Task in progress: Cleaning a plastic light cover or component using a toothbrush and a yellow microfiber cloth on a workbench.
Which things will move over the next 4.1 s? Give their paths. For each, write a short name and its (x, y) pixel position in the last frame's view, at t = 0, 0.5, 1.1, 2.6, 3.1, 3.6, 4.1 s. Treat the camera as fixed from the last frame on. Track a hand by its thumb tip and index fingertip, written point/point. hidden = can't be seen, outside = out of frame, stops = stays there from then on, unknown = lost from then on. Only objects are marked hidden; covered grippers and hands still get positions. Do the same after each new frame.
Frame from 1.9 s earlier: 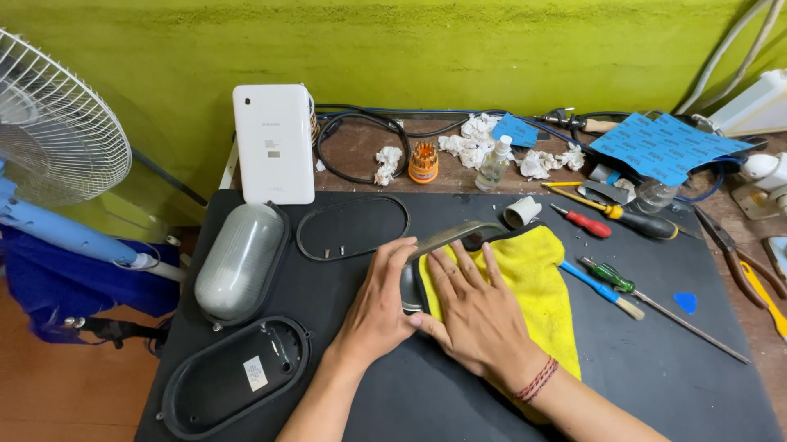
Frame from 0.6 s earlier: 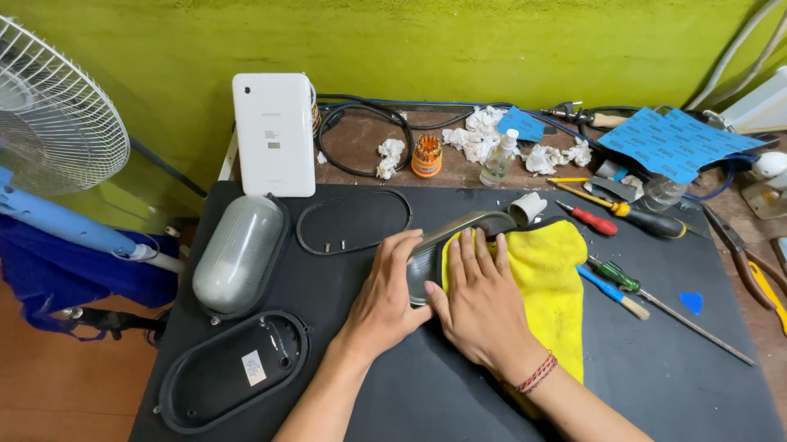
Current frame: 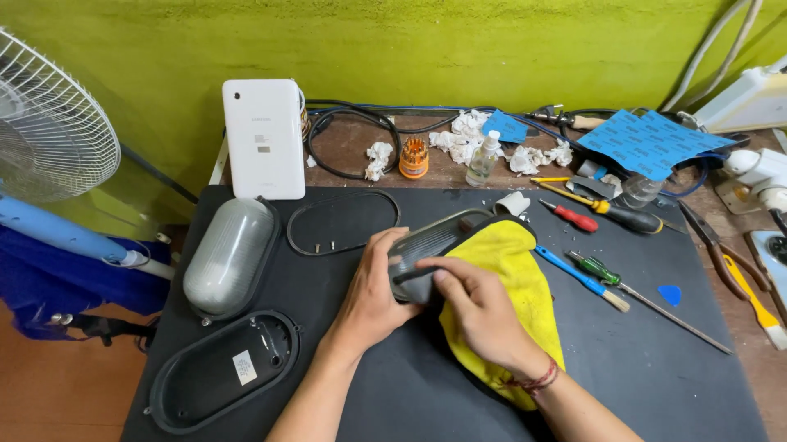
clear ribbed oval light cover: (440, 248) (436, 244) (417, 251) (426, 253) (430, 248) stops
yellow microfiber cloth: (510, 292) (508, 295) (472, 302) (494, 295) (475, 323) (494, 297) (483, 326)
left hand: (428, 296)/(405, 232) (423, 297)/(403, 232) (424, 292)/(389, 226) (419, 294)/(397, 236) (423, 294)/(398, 240) (403, 282)/(394, 237) (414, 286)/(392, 226)
right hand: (438, 275)/(418, 265) (410, 261)/(403, 253) (467, 241)/(460, 223) (439, 264)/(475, 219) (487, 296)/(480, 282) (414, 320)/(395, 284) (516, 288)/(484, 247)

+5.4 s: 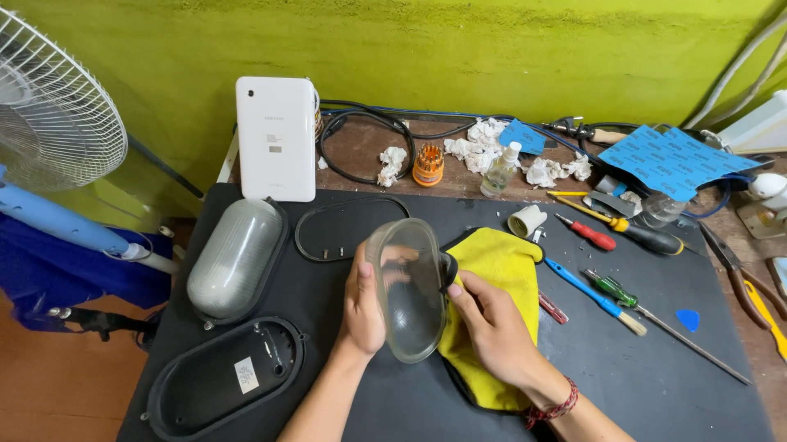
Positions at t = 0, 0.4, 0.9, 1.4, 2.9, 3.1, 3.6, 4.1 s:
clear ribbed oval light cover: (408, 289) (390, 267) (399, 276) (399, 268) (410, 276) (410, 278) (401, 281) (402, 279)
yellow microfiber cloth: (498, 295) (480, 321) (486, 259) (483, 274) (457, 307) (467, 294) (464, 316) (470, 299)
left hand: (363, 264)/(394, 238) (333, 247)/(370, 224) (357, 243)/(385, 227) (372, 244)/(393, 227) (384, 266)/(388, 227) (384, 265)/(388, 227) (381, 252)/(397, 220) (386, 248)/(399, 218)
right hand: (449, 285)/(450, 308) (455, 335)/(482, 362) (448, 294)/(435, 285) (418, 330)/(405, 304) (420, 317)/(440, 355) (404, 370)/(414, 350) (399, 335)/(404, 245) (402, 326)/(403, 274)

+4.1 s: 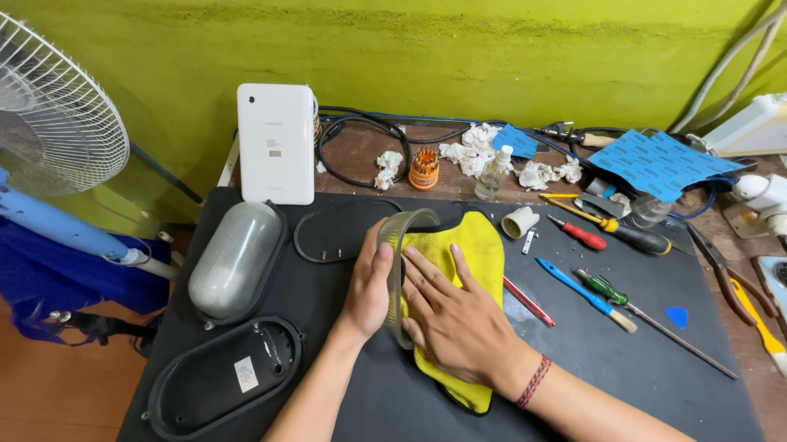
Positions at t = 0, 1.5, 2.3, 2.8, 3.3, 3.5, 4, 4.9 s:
clear ribbed oval light cover: (398, 276) (406, 275) (399, 275) (408, 275) (393, 261) (388, 255) (407, 267) (406, 277)
yellow microfiber cloth: (465, 295) (477, 314) (471, 296) (471, 345) (417, 315) (411, 322) (463, 318) (491, 277)
left hand: (383, 246)/(395, 218) (374, 237)/(398, 228) (392, 226)/(406, 214) (377, 235)/(402, 236) (378, 254)/(386, 224) (384, 257)/(390, 225) (383, 254)/(391, 222) (390, 234)/(399, 210)
right hand: (399, 322)/(399, 272) (498, 275)/(475, 240) (410, 284)/(405, 251) (431, 326)/(396, 323) (422, 243)/(412, 244) (407, 250)/(392, 250) (403, 326)/(424, 344) (428, 278)/(417, 267)

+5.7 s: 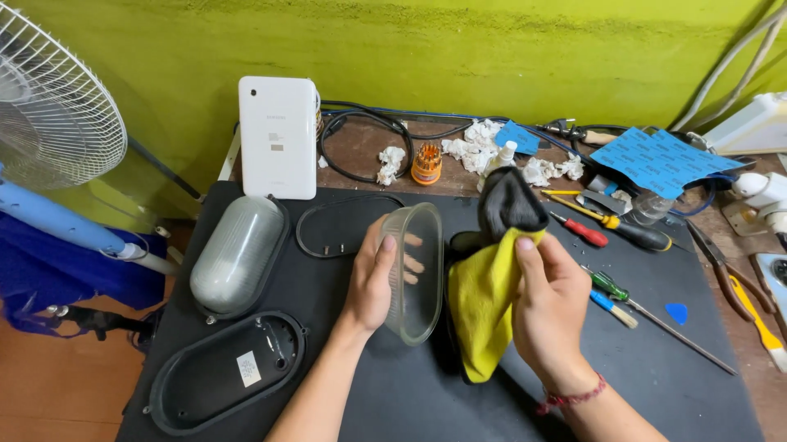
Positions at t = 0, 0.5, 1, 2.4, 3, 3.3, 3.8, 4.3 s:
clear ribbed oval light cover: (412, 273) (407, 275) (413, 280) (408, 271) (401, 298) (407, 299) (410, 281) (405, 264)
yellow microfiber cloth: (484, 289) (460, 302) (477, 309) (480, 308) (454, 313) (452, 306) (456, 299) (467, 285)
left hand: (389, 237)/(402, 216) (392, 246)/(398, 214) (392, 260)/(397, 226) (374, 264)/(386, 223) (388, 257)/(408, 231) (402, 254)/(419, 221) (387, 248)/(403, 224) (405, 269)/(399, 231)
right hand: (519, 246)/(505, 240) (431, 226)/(426, 217) (426, 291)/(451, 298) (416, 281)/(446, 291) (411, 260)/(393, 225) (437, 242)/(436, 234) (489, 249)/(479, 270) (424, 266)/(423, 290)

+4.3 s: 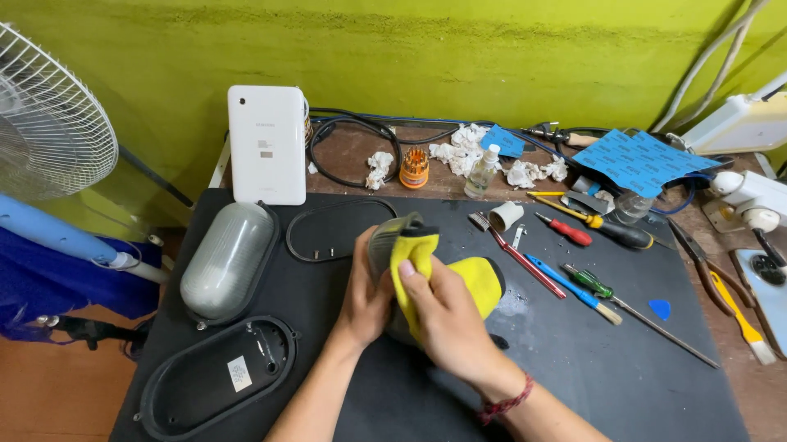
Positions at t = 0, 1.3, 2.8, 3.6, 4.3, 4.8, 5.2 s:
clear ribbed oval light cover: (390, 264) (392, 291) (400, 297) (357, 290) (362, 292) (425, 301) (434, 310)
yellow microfiber cloth: (449, 282) (435, 282) (514, 314) (529, 287) (556, 335) (562, 323) (562, 322)
left hand: (389, 268)/(384, 232) (364, 251)/(394, 223) (384, 268)/(396, 234) (343, 252)/(347, 230) (368, 265)/(351, 226) (440, 332)/(444, 265) (452, 349)/(456, 263)
right hand: (406, 265)/(407, 288) (415, 241)/(421, 237) (484, 304)/(511, 301) (467, 264)/(452, 225) (519, 362)/(489, 359) (519, 279)/(519, 249) (511, 280)/(510, 254)

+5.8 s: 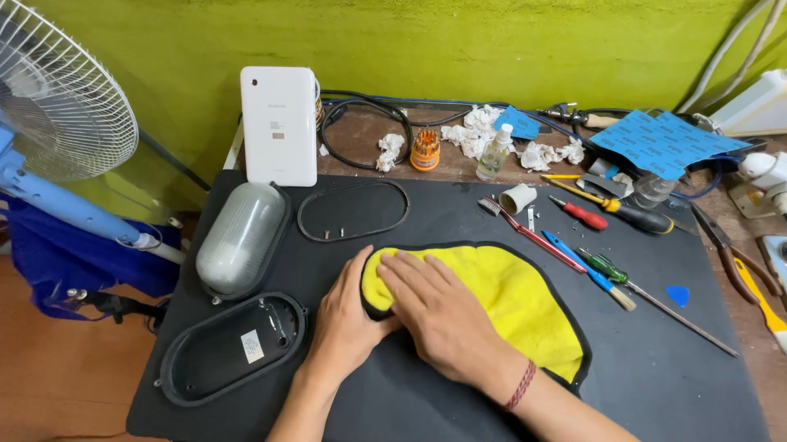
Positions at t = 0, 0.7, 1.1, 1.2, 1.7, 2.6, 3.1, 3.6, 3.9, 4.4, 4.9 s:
clear ribbed oval light cover: (429, 286) (416, 285) (409, 277) (407, 275) (402, 283) (390, 285) (411, 283) (421, 280) (427, 281) (445, 265) (415, 225)
yellow microfiber cloth: (498, 301) (523, 313) (465, 300) (487, 312) (499, 316) (473, 331) (486, 330) (499, 352) (519, 366) (529, 345) (506, 309)
left hand: (409, 313)/(368, 247) (413, 319)/(370, 248) (384, 321)/(367, 254) (374, 322)/(374, 255) (342, 295)/(360, 246) (351, 308)/(348, 242) (409, 316)/(378, 253) (408, 312)/(378, 250) (426, 311)/(397, 242) (454, 276)/(421, 231) (436, 230)/(420, 214)
right hand: (395, 303)/(381, 267) (470, 253)/(481, 274) (390, 331)/(359, 301) (418, 353)/(385, 325) (477, 293)/(464, 254) (419, 242)/(433, 257) (460, 222)/(471, 249) (487, 269)/(496, 274) (511, 294)/(523, 311) (561, 252)/(548, 242) (452, 264)/(457, 213)

